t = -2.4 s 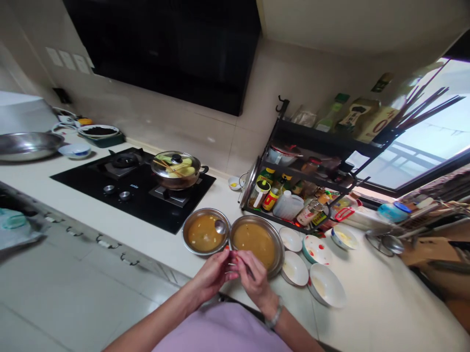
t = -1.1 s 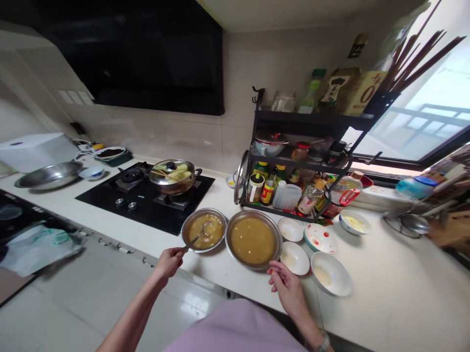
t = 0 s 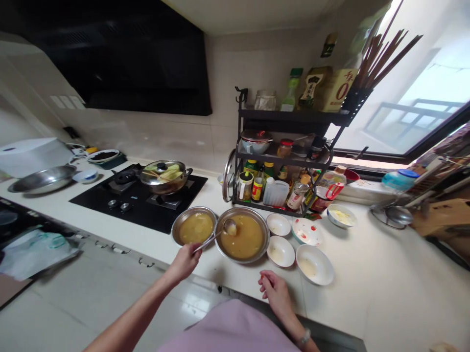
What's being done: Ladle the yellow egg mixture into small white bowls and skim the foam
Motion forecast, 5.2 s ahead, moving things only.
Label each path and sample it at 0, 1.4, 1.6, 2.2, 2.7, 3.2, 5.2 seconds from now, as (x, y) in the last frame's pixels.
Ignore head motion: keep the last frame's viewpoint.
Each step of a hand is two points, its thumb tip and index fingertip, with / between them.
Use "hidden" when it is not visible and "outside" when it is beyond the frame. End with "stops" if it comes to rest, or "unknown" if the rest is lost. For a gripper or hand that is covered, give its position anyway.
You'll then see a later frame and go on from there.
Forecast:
long-handled steel ladle: (214, 238) (185, 239) (188, 237) (216, 240) (199, 240) (182, 239) hidden
left hand: (204, 250)/(205, 251) (174, 252)/(174, 252) (177, 252)/(176, 252) (201, 260)/(207, 254) unknown
right hand: (262, 275)/(259, 273) (255, 264)/(254, 267) (254, 263)/(253, 267) (252, 258)/(254, 266) stops

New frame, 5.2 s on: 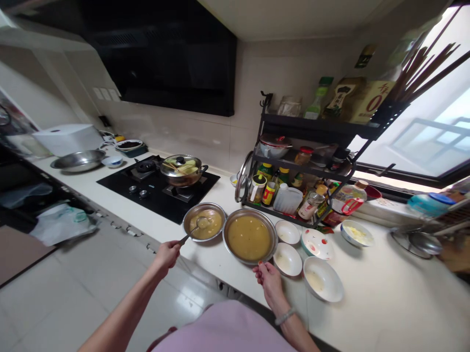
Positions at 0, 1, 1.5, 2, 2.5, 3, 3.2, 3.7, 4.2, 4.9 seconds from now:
long-handled steel ladle: hidden (221, 242) (193, 230) (191, 234) (193, 233) (213, 236) (224, 238) (194, 236) (191, 234) (198, 233)

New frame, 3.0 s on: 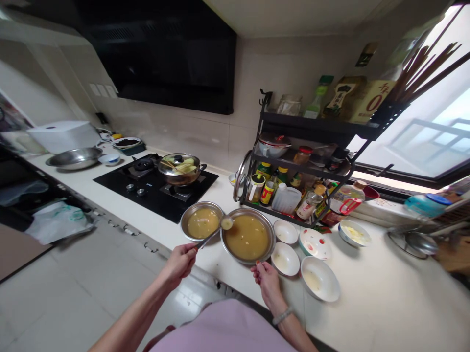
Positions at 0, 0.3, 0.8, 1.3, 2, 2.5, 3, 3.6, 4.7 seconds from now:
long-handled steel ladle: (211, 236) (221, 238) (192, 236) (188, 233) (196, 232) (219, 240) (190, 232) (186, 232) (220, 239)
left hand: (201, 249)/(203, 249) (207, 255)/(213, 252) (178, 250)/(183, 249) (182, 241)/(183, 243) (185, 246)/(185, 246) (206, 257)/(212, 254) (177, 248)/(181, 244) (179, 242)/(179, 244) (205, 259)/(211, 251)

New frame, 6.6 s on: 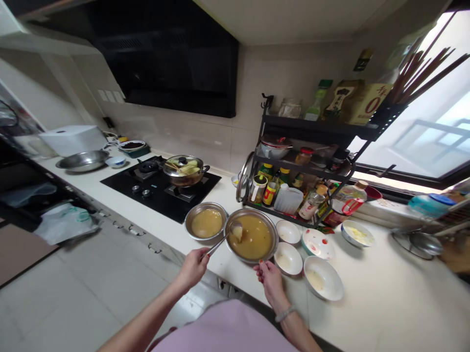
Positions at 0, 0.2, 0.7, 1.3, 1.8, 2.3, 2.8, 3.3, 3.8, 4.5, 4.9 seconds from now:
long-handled steel ladle: (221, 242) (224, 238) (190, 231) (192, 231) (213, 236) (213, 230) (194, 229) (195, 230) (204, 231) (209, 228) (192, 232)
left hand: (211, 255)/(215, 255) (206, 256)/(213, 249) (180, 246)/(184, 246) (186, 241)/(185, 242) (203, 248)/(204, 249) (200, 251)/(205, 244) (185, 243)/(189, 244) (187, 241)/(188, 241) (193, 244)/(192, 243) (194, 249)/(200, 243) (180, 245)/(185, 247)

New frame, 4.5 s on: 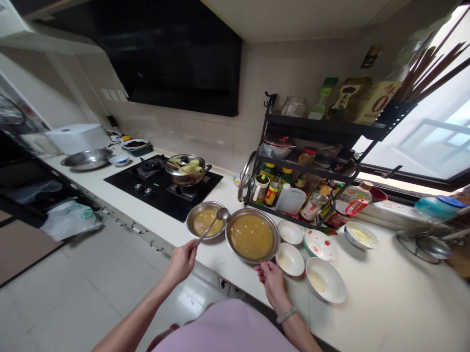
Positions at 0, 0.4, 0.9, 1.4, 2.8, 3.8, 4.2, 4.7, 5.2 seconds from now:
long-handled steel ladle: (210, 228) (194, 231) (192, 231) (199, 230) hidden (220, 240) (211, 228) (195, 231) (195, 231)
left hand: (195, 248)/(201, 243) (182, 244)/(186, 245) (187, 239)/(187, 241) (190, 241)/(189, 243) unknown

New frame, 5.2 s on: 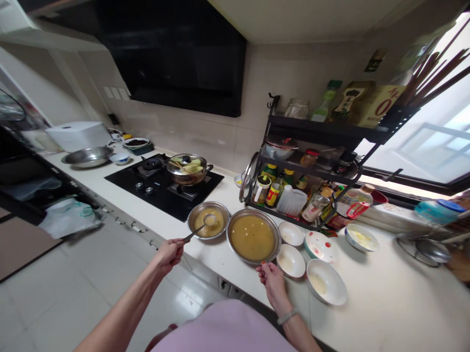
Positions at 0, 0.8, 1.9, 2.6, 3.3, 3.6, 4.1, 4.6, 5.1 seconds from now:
long-handled steel ladle: (197, 231) (224, 238) (193, 230) (191, 229) (224, 235) (203, 221) (192, 230) (190, 229) (214, 230)
left hand: (189, 241)/(189, 241) (211, 258)/(217, 252) (183, 230)/(184, 236) (173, 226)/(172, 228) (216, 244)/(214, 252) (189, 228)/(190, 233) (181, 227)/(182, 232) (172, 227)/(173, 229) (197, 226)/(197, 231)

